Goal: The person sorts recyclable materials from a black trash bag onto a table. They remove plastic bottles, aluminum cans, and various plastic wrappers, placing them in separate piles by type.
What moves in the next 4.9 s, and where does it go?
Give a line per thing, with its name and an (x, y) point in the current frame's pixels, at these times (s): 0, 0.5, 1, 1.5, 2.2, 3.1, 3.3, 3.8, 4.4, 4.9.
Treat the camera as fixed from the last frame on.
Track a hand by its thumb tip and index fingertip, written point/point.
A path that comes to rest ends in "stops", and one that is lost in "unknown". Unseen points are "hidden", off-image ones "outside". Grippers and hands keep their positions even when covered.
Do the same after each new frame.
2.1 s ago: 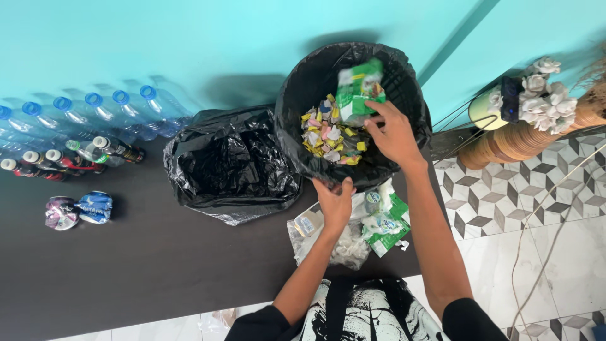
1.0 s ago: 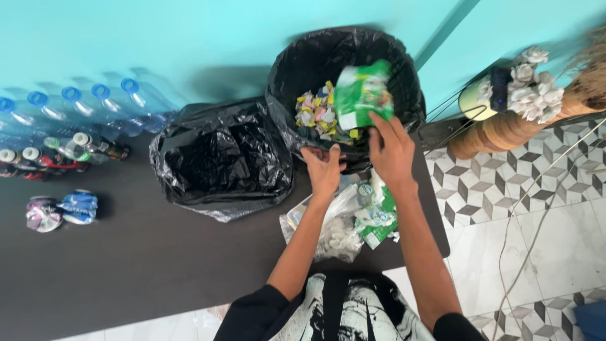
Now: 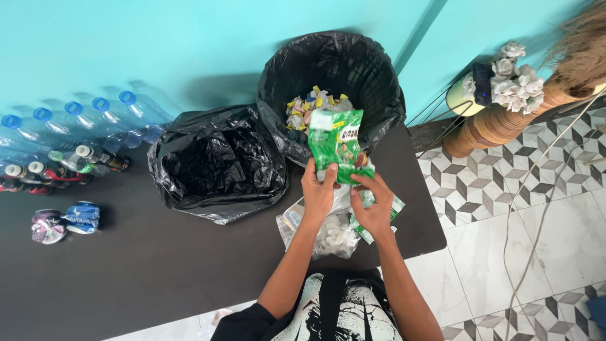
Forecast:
large green Milo packet: (338, 145) (362, 181) (352, 183) (342, 202) (340, 208) (346, 198) (346, 201) (355, 202) (354, 203) (360, 206)
left hand: (335, 163)/(333, 158) (352, 192)/(354, 186) (337, 204)/(328, 182) (329, 200)/(327, 195) (317, 208)/(321, 207) (320, 208)/(315, 198) (327, 208)/(321, 198) (327, 211)/(324, 195) (320, 202)/(317, 193) (315, 159)/(305, 160)
right hand: (353, 191)/(352, 176) (367, 186)/(375, 166) (361, 196)/(359, 182) (353, 195)/(351, 189) (356, 199)/(352, 196) (362, 207)/(356, 194) (352, 207)/(354, 198) (366, 207)/(359, 197) (362, 209)/(365, 196) (369, 158)/(373, 149)

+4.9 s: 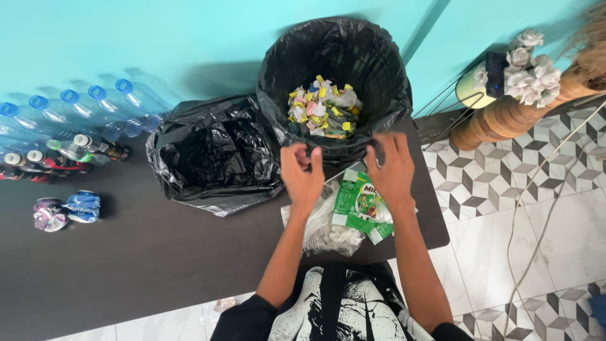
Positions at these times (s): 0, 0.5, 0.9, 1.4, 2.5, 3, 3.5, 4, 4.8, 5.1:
round bin with black liner: (334, 91) (340, 84) (351, 103) (352, 104) (339, 81) (343, 81) (343, 81) (343, 81) (340, 107) (341, 109)
crumpled clear plastic wrapper: (347, 98) (347, 98) (358, 102) (360, 105) (393, 183) (388, 190) (390, 191) (385, 200) stops
small green Milo wrapper: hidden hidden hidden hidden (347, 110) (347, 110) (347, 110) (347, 110) (339, 131) (339, 130)
left hand: (315, 149)/(304, 150) (327, 147)/(307, 139) (333, 177)/(317, 167) (340, 181)/(324, 171) (324, 137)/(303, 127) (379, 204)/(376, 197) (366, 185)/(363, 182) (367, 169)/(355, 140) (364, 204)/(363, 181) (364, 204)/(364, 182)
right hand: (371, 148)/(375, 139) (360, 146)/(366, 137) (360, 125)/(363, 104) (359, 121)/(364, 107) (404, 191)/(405, 191) (390, 202)/(391, 203) (400, 201)/(410, 193) (389, 172)/(391, 164) (352, 137)/(350, 130) (349, 134)/(348, 120)

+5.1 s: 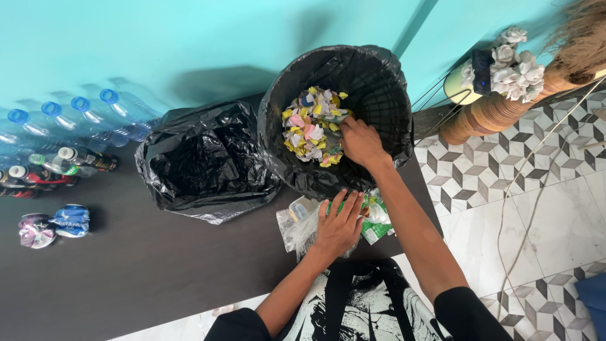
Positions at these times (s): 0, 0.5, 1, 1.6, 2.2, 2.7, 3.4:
round bin with black liner: (335, 121) (333, 113) (330, 110) (330, 111) (331, 110) (329, 102) (338, 97)
small green Milo wrapper: (333, 138) (328, 125) (327, 129) (316, 136) (318, 131) (348, 119) (398, 196)
left hand: (361, 216)/(360, 194) (360, 210)/(360, 186) (362, 202)/(359, 177) (361, 206)/(358, 182) (361, 206)/(360, 182) (354, 189)/(353, 159) (387, 204)/(393, 186)
right hand: (343, 142)/(342, 128) (339, 136)/(338, 128) (343, 131)/(344, 129) (325, 162)/(327, 153) (323, 154)/(324, 150) (360, 144)/(362, 137) (405, 212)/(407, 204)

